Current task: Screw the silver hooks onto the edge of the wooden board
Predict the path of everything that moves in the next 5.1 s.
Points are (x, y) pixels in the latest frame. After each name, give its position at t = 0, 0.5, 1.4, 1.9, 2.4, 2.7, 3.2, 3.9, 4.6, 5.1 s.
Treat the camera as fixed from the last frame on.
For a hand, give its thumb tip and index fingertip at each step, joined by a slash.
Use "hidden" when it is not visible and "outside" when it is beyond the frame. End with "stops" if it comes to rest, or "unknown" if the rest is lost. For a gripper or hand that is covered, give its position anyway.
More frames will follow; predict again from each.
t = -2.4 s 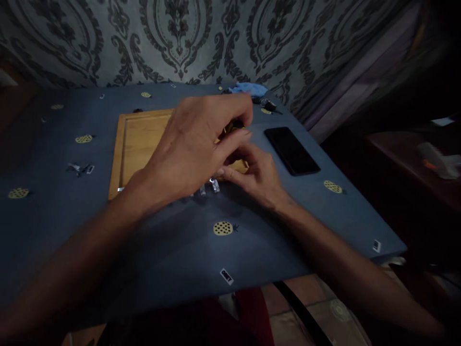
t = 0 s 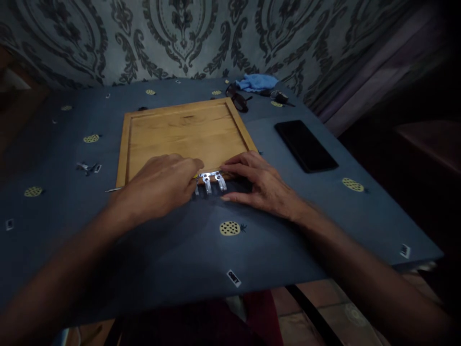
yellow and black screwdriver: (199, 160) (193, 178) (109, 100) (145, 141) (191, 194) (189, 216) (182, 217) (176, 218) (165, 196) (209, 199)
silver hook: (86, 168) (86, 168) (86, 168) (86, 168) (86, 168) (86, 168) (87, 166) (86, 171) (85, 181) (177, 215)
left hand: (192, 178)/(198, 172) (191, 182)/(196, 182) (148, 94)/(147, 107) unknown
right hand: (221, 200)/(218, 170) (222, 198)/(217, 171) (244, 155)/(247, 166) (252, 149)/(250, 148) (145, 234)/(173, 232) (167, 227)/(163, 221) (158, 230)/(159, 222) (150, 230)/(154, 227) (146, 212)/(145, 207) (178, 210)/(188, 208)

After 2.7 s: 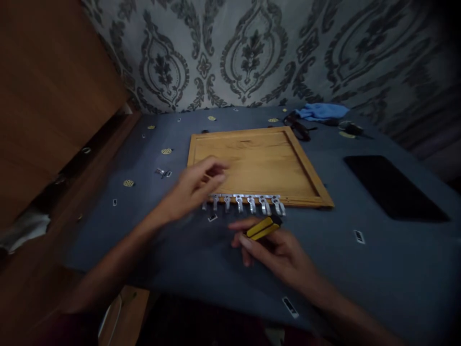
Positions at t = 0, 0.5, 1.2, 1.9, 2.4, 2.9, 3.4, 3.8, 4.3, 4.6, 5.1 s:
yellow and black screwdriver: (258, 232) (253, 230) (243, 230) (242, 210) (285, 222) (356, 294) (365, 280) (336, 214) stops
silver hook: (161, 172) (162, 171) (170, 176) (184, 186) (252, 228) (287, 247) (312, 235) (301, 208) (298, 206) stops
left hand: (222, 175)/(226, 170) (160, 173)/(165, 171) (158, 181)/(158, 183) (187, 179)/(187, 184) (257, 217)/(253, 220) (287, 243)/(273, 231) (312, 215)/(302, 210) (288, 211)/(285, 195) (289, 219)/(281, 202) (291, 219)/(281, 202) (293, 215)/(282, 202)
right hand: (239, 235)/(230, 229) (235, 235)/(224, 230) (222, 234)/(217, 233) (227, 218)/(221, 214) (254, 223)/(258, 224) (291, 256)/(297, 259) (307, 253)/(306, 253) (308, 211)/(303, 214) (311, 210)/(305, 211) (312, 209)/(303, 213) (310, 209)/(304, 215)

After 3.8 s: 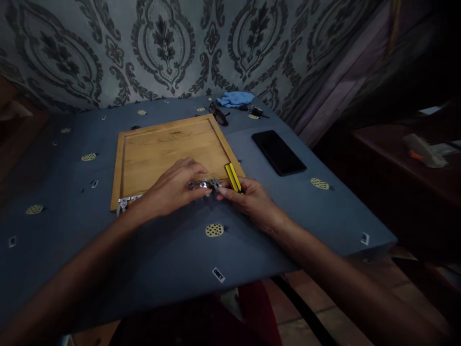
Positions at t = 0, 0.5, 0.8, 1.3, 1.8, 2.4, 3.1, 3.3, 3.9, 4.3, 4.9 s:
yellow and black screwdriver: (236, 184) (234, 181) (234, 181) (234, 182) (240, 178) (263, 162) (255, 163) (252, 163) (254, 165) stops
left hand: (209, 190)/(206, 177) (214, 197)/(208, 184) (216, 197)/(209, 184) (217, 193)/(210, 184) (220, 193)/(211, 183) (219, 194)/(211, 184) (218, 195)/(211, 185) (219, 195)/(212, 185) (219, 195)/(211, 185) (218, 196)/(209, 183) (213, 200)/(204, 184)
right hand: (214, 187)/(220, 190) (216, 186)/(221, 187) (216, 185)/(220, 189) (215, 186)/(221, 190) (220, 178)/(226, 193) (255, 153)/(243, 167) (245, 157)/(237, 170) (241, 159)/(235, 171) (237, 160)/(234, 173) stops

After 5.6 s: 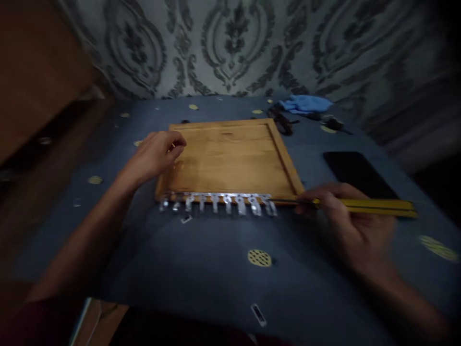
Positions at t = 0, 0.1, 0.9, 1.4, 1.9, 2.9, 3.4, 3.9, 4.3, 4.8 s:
small dark screw: hidden hidden hidden hidden hidden (204, 176) (260, 189) (264, 193) (265, 194) hidden
left hand: (180, 150)/(184, 149) (145, 144)/(153, 143) (128, 174)/(133, 174) (127, 174)/(131, 176) (129, 168)/(128, 172) (204, 175)/(201, 177) (265, 186)/(259, 191) (265, 191)/(260, 195) (265, 191)/(264, 197) (267, 194)/(266, 197)

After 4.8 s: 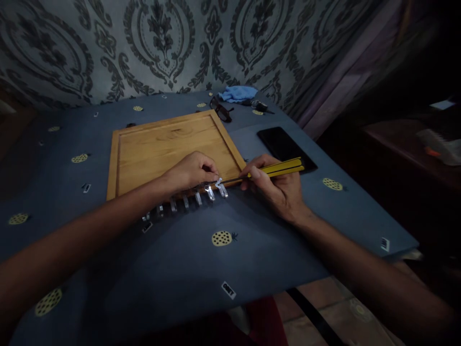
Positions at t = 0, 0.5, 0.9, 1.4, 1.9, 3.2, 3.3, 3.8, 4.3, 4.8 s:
yellow and black screwdriver: (267, 171) (267, 172) (266, 172) (266, 173) (266, 174) (252, 156) (251, 158) (253, 158) (239, 147) (235, 150)
left hand: (219, 178)/(218, 181) (220, 171)/(218, 178) (223, 202)/(213, 184) (224, 198)/(210, 182) stops
right hand: (248, 166)/(246, 180) (247, 167)/(246, 180) (248, 168)/(246, 180) (248, 169)/(245, 180) (248, 169)/(244, 180) (231, 151)/(232, 169) (229, 153)/(231, 169) (232, 152)/(233, 170) (212, 145)/(225, 148) (215, 152)/(222, 149)

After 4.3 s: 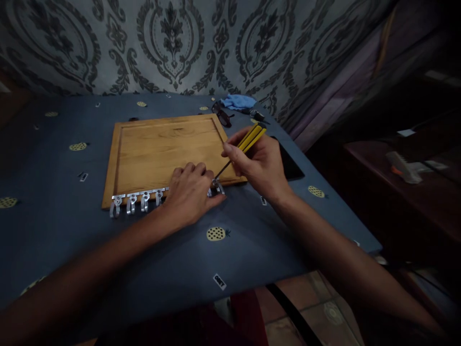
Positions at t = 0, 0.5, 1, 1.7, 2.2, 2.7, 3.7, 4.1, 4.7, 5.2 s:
yellow and black screwdriver: (241, 149) (238, 152) (245, 146) (239, 150) (238, 150) (243, 154) stops
right hand: (218, 144)/(228, 150) (220, 151)/(225, 150) (228, 148)/(233, 149) (221, 155)/(228, 155) (231, 152)/(228, 150) (224, 161)/(233, 154) (224, 156)/(240, 160) stops

